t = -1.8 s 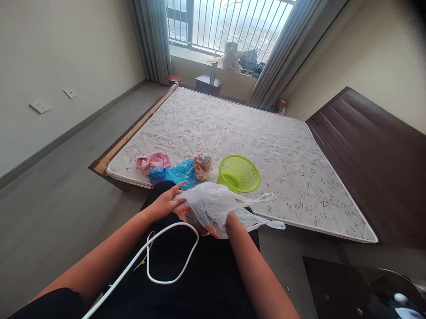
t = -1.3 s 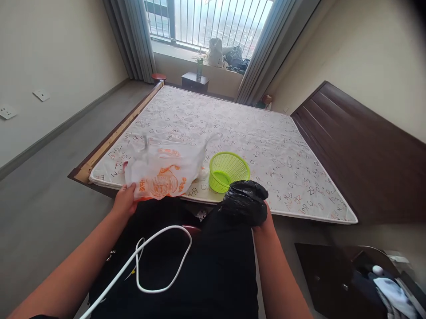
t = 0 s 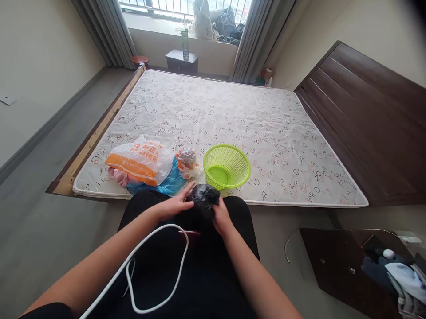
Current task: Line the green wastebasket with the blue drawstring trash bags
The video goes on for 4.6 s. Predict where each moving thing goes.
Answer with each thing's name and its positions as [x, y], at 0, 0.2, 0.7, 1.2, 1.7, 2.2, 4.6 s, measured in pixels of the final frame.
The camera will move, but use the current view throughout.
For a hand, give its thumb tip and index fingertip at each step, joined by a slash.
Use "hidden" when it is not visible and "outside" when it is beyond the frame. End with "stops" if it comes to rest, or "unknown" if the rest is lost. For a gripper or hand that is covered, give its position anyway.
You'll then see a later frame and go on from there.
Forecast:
black plastic bag: [204, 200] [188, 198] [171, 158] [163, 158] stops
blue drawstring trash bag: [170, 182] [170, 182] [170, 182] [170, 182] [170, 182] [170, 182] [157, 219]
left hand: [194, 201]/[195, 181] [188, 203]/[191, 190] [172, 164]/[167, 152] [158, 204]/[163, 196] [160, 202]/[163, 198] [158, 199]/[160, 200] [133, 207]/[126, 184]
right hand: [208, 203]/[209, 191] [186, 213]/[186, 196] [196, 208]/[194, 207] [192, 211]/[191, 210] [190, 204]/[188, 201] [185, 174]/[198, 162] [184, 199]/[187, 198]

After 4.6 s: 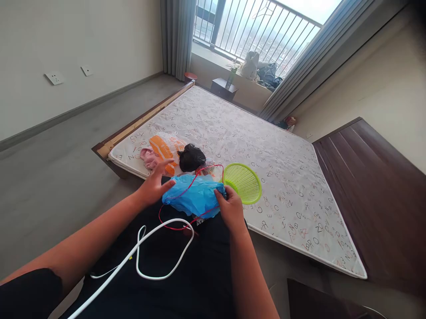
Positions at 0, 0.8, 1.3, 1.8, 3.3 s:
blue drawstring trash bag: [194, 195] [201, 191] [203, 203] [239, 179] [232, 188]
left hand: [176, 181]/[174, 163] [175, 172]/[173, 170] [195, 187]/[202, 179] [231, 151]/[233, 154] [223, 175]/[224, 173]
right hand: [215, 189]/[215, 191] [229, 191]/[228, 190] [218, 188]/[213, 177] [294, 179]/[293, 169] [260, 194]/[259, 195]

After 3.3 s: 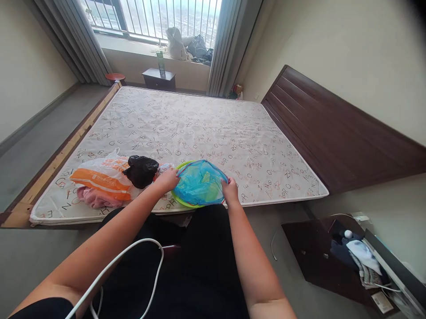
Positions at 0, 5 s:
right hand: [222, 179]/[223, 179] [215, 199]/[213, 196]

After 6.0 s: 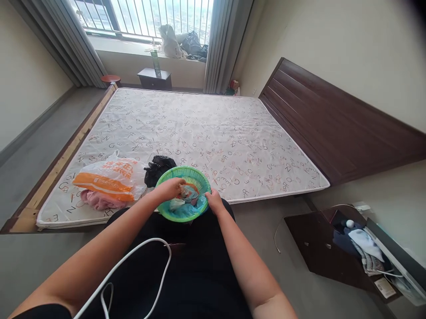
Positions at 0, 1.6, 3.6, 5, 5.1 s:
blue drawstring trash bag: [182, 195] [194, 209] [193, 201] [185, 191] [184, 189]
green mesh wastebasket: hidden [172, 211] [175, 206] [173, 193] [171, 191]
crumpled white and orange plastic bundle: [186, 195] [184, 204] [184, 199] [182, 191] [181, 191]
left hand: [180, 188]/[181, 185] [167, 199]/[163, 196] [162, 197]/[160, 203] [163, 183]/[160, 179] [162, 180]/[159, 176]

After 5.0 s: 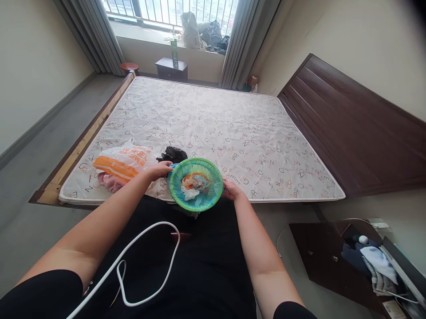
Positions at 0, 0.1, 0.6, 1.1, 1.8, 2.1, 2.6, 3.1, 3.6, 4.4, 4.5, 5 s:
blue drawstring trash bag: [196, 184] [195, 183] [195, 179] [197, 180] [198, 180] [197, 179] [199, 182] [195, 177] [199, 169] [192, 187] [192, 188] [200, 184]
left hand: [176, 174]/[173, 169] [175, 171]/[172, 167] [180, 167]/[179, 166] [188, 178]/[195, 173] [167, 182]/[163, 179] [171, 182]/[170, 175] [165, 191]/[159, 192] [166, 165]/[164, 156] [141, 149]/[134, 141] [192, 161]/[191, 150] [193, 162]/[192, 151] [197, 179]/[192, 171]

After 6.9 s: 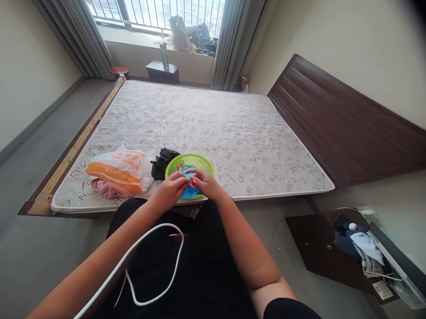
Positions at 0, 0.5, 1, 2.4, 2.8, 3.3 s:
blue drawstring trash bag: [190, 183] [189, 182] [188, 181] [144, 113] [149, 154] [149, 154]
left hand: [188, 183]/[190, 185] [186, 187]/[188, 189] [171, 180]/[172, 181] [125, 85]/[136, 97] [143, 180]/[146, 168] unknown
right hand: [190, 178]/[185, 174] [203, 162]/[202, 170] [219, 167]/[221, 164] [203, 185]/[203, 178] [203, 192]/[204, 187] [203, 195]/[208, 185]

